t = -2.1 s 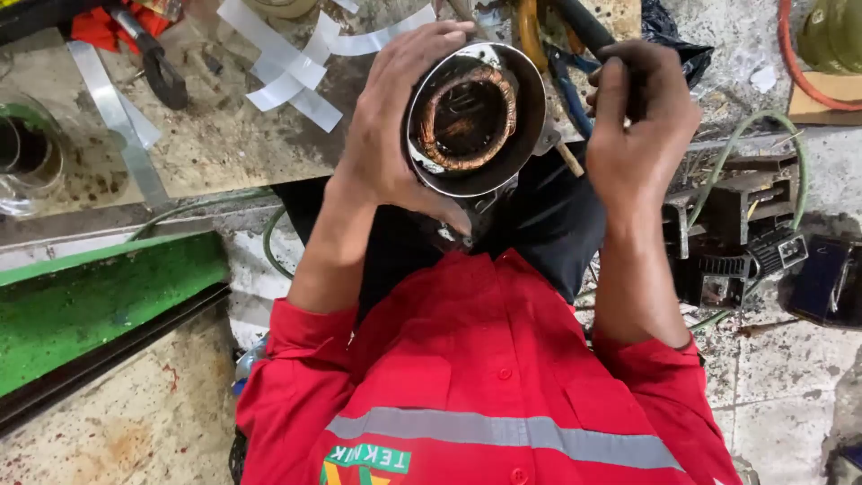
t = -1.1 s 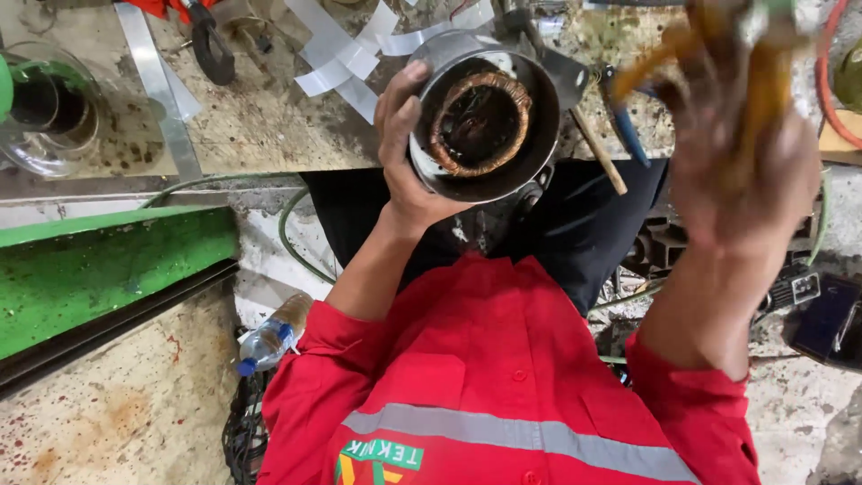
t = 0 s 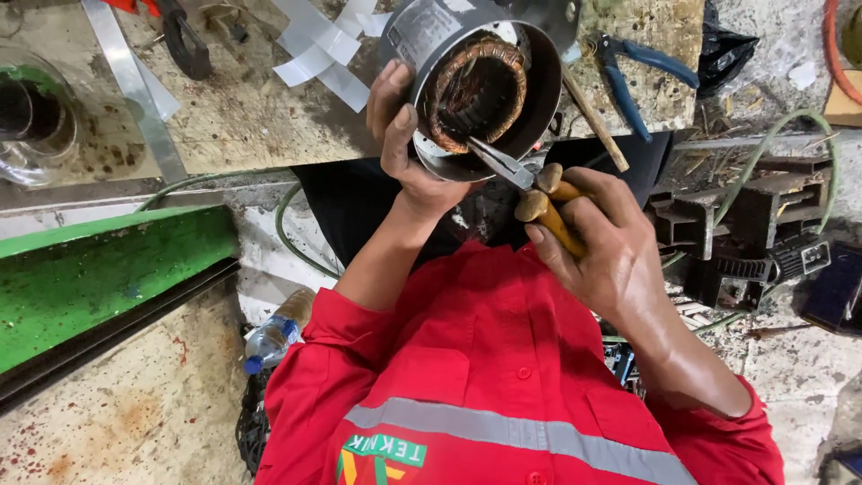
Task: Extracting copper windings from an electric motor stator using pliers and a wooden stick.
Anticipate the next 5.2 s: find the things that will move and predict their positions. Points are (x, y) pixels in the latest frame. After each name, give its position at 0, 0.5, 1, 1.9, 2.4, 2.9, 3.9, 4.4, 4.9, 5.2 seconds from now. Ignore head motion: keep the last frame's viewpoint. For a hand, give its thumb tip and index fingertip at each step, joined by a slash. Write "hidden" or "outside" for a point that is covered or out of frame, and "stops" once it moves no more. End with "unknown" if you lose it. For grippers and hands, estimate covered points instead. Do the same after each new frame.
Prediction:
grey motor stator with copper windings: (474, 84) (478, 90) (479, 94) (489, 104) (487, 102) (486, 102) (485, 105) (478, 103) (467, 99) (476, 101)
yellow-handled long-nose pliers: (539, 193) (535, 194) (521, 208) (540, 202) (526, 200) (594, 229) (513, 216) (493, 220) (613, 184) (598, 202)
left hand: (514, 150)/(410, 116) (511, 180)/(415, 130) (496, 193)/(423, 147) (509, 199)/(444, 171) (506, 192)/(446, 180) (522, 176)/(445, 163) (493, 196)/(433, 181) (493, 186)/(421, 166) (519, 164)/(403, 139) (520, 172)/(427, 138)
right hand: (532, 226)/(562, 211) (531, 224)/(555, 205) (565, 182)/(519, 254) (542, 246)/(577, 166) (563, 196)/(542, 207) (578, 260)/(585, 248) (549, 206)/(524, 229) (532, 223)/(509, 257) (593, 213)/(607, 212) (585, 237)/(604, 241)

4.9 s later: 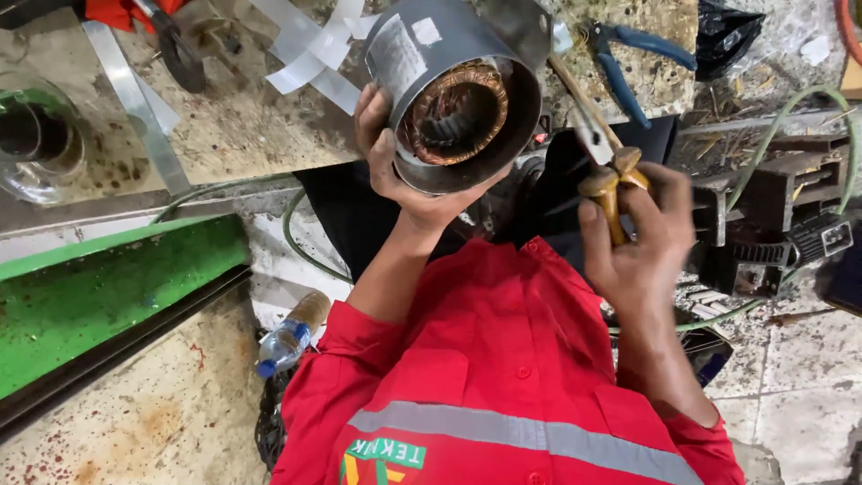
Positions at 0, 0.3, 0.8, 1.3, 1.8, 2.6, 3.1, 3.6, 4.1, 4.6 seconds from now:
grey motor stator with copper windings: (455, 94) (465, 95) (470, 97) (471, 94) (471, 92) (472, 93) (460, 70) (488, 87) (492, 95) (483, 100)
yellow-handled long-nose pliers: (610, 172) (595, 191) (555, 205) (540, 202) (551, 187) (550, 166) (518, 210) (625, 154) (648, 102) (555, 159)
left hand: (513, 157)/(391, 138) (515, 165)/(416, 135) (520, 174)/(432, 150) (508, 179)/(433, 152) (510, 174)/(437, 141) (507, 172)/(424, 104) (508, 151)/(449, 128) (522, 159)/(453, 124) (537, 157)/(466, 127) (519, 180)/(463, 136)
right hand: (591, 202)/(607, 201) (585, 228)/(605, 231) (564, 235)/(549, 226) (550, 223)/(551, 238) (577, 214)/(588, 213) (576, 196)/(597, 165) (532, 214)/(539, 188) (649, 115)/(663, 104) (687, 97)/(691, 51) (613, 132)/(575, 109)

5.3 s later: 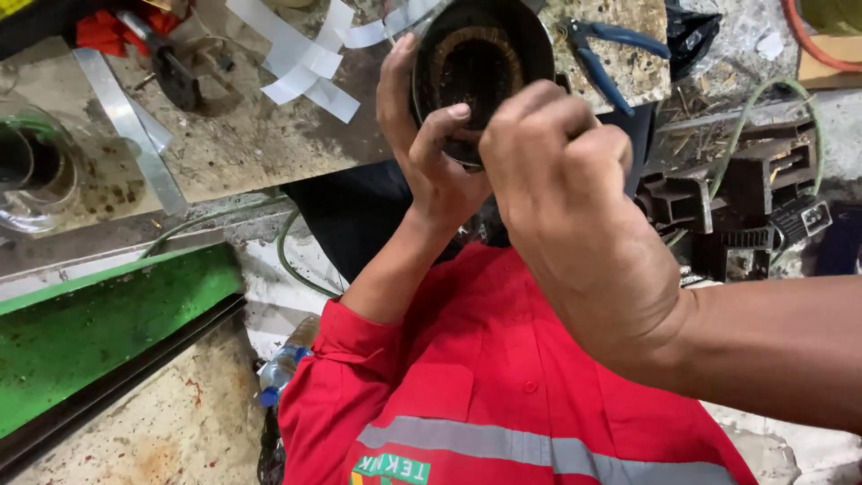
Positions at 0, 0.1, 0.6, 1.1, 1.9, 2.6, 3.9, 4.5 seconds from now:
grey motor stator with copper windings: (482, 75) (483, 77) (488, 70) (487, 65) (481, 58) (462, 58) (504, 82) (501, 86)
yellow-handled long-nose pliers: (580, 132) (582, 133) (588, 137) (576, 139) (617, 69) (577, 96) (570, 151) (569, 155)
left hand: (505, 122)/(461, 106) (517, 124)/(462, 105) (533, 142)/(473, 108) (536, 117)/(477, 93) (503, 149)/(414, 58) (505, 165)/(430, 58) (489, 131)/(477, 77) (500, 140)/(474, 83)
right hand: (580, 144)/(563, 94) (546, 133)/(587, 108) (594, 144)/(612, 108) (606, 123)/(595, 86) (585, 97)/(617, 130) (533, 102)/(548, 89) (563, 177)/(594, 155) (556, 179)/(591, 153)

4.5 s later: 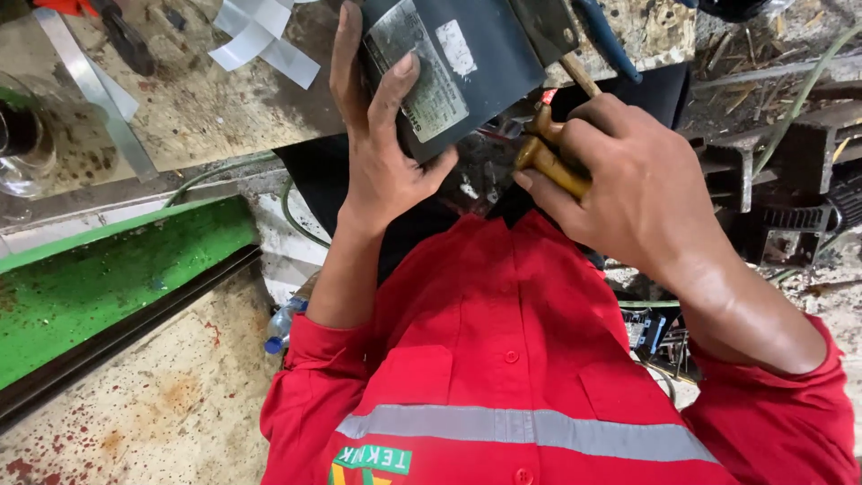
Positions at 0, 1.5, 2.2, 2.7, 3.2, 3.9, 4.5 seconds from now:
grey motor stator with copper windings: (455, 65) (444, 65) (450, 63) (475, 61) (465, 38) (402, 50) (410, 19)
yellow-handled long-nose pliers: (536, 145) (667, 56) (578, 7) stops
left hand: (464, 124)/(412, 67) (456, 130)/(346, 73) (432, 159)/(337, 62) (496, 129)/(436, 15) (475, 82)/outside outside (355, 22)/outside
right hand: (520, 173)/(561, 145) (650, 78)/(666, 82) (480, 131)/(481, 126) (469, 149)/(495, 150) (463, 111)/(463, 111) (432, 164)/(418, 161) (417, 76)/(414, 69)

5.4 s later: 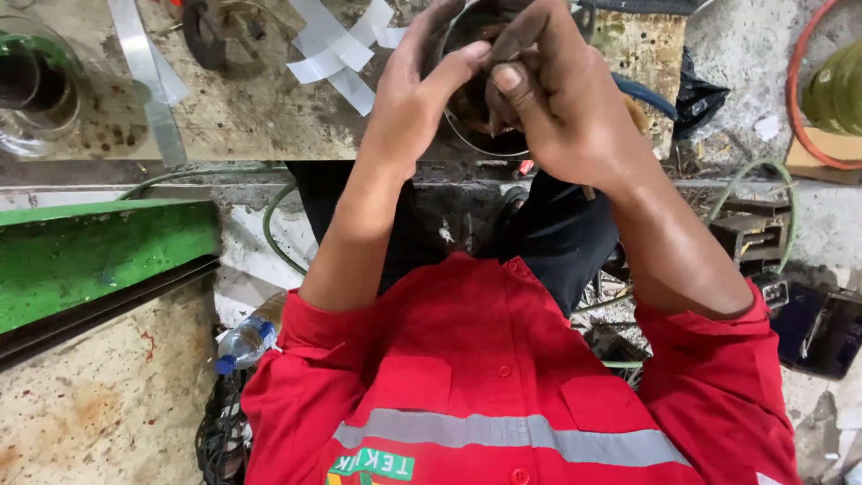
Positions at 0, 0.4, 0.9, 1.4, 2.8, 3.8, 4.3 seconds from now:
grey motor stator with copper windings: (493, 81) (504, 64) (488, 79) (482, 81) (467, 81) (463, 82) (487, 86)
long wooden stick: (589, 191) (589, 191) (589, 191) (589, 191) hidden (632, 87) (629, 62)
left hand: (476, 48)/outside (458, 84)/(466, 3) (466, 46)/(466, 36) outside/(517, 9) (469, 152)/(420, 9) (426, 133)/(432, 49) (456, 85)/(451, 61)
right hand: (501, 71)/(505, 64) (493, 123)/(458, 121) (467, 105)/(475, 108) (535, 41)/(544, 34) (552, 116)/(574, 117) (805, 85)/(781, 147) (513, 88)/(522, 77)

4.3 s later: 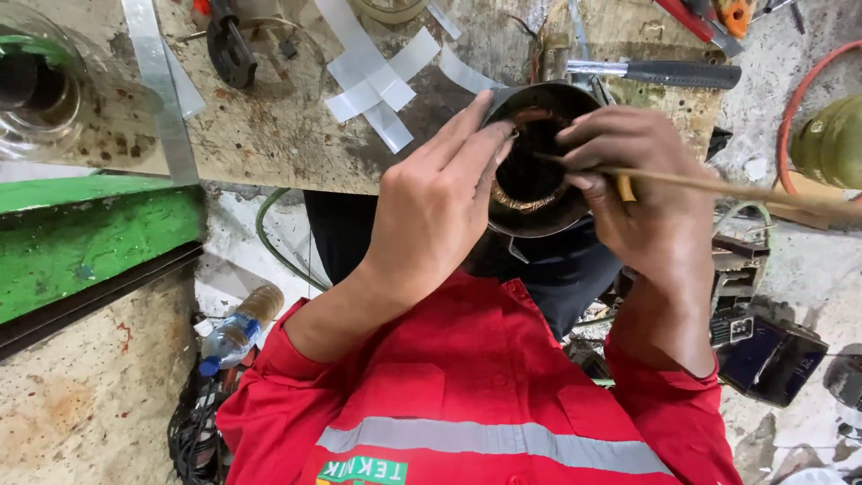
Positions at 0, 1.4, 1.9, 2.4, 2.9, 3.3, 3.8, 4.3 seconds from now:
grey motor stator with copper windings: (541, 159) (558, 173) (560, 176) (561, 174) (562, 176) (563, 182) (555, 184) (556, 184)
long wooden stick: (707, 185) (715, 183) (735, 102) (725, 96) (647, 133) (737, 127) (724, 207) (719, 174)
left hand: (509, 152)/(507, 127) (568, 256)/(503, 109) (572, 249)/(507, 112) (571, 248)/(509, 113) (572, 247)/(508, 118) (568, 254)/(508, 126) (569, 245)/(508, 131) (573, 252)/(503, 130)
right hand: (569, 167)/(579, 155) (650, 168)/(637, 180) (667, 119)/(685, 102) (664, 119)/(677, 96) (651, 126)/(638, 145) (672, 139)/(694, 126) (628, 175)/(636, 191) (666, 176)/(692, 167)

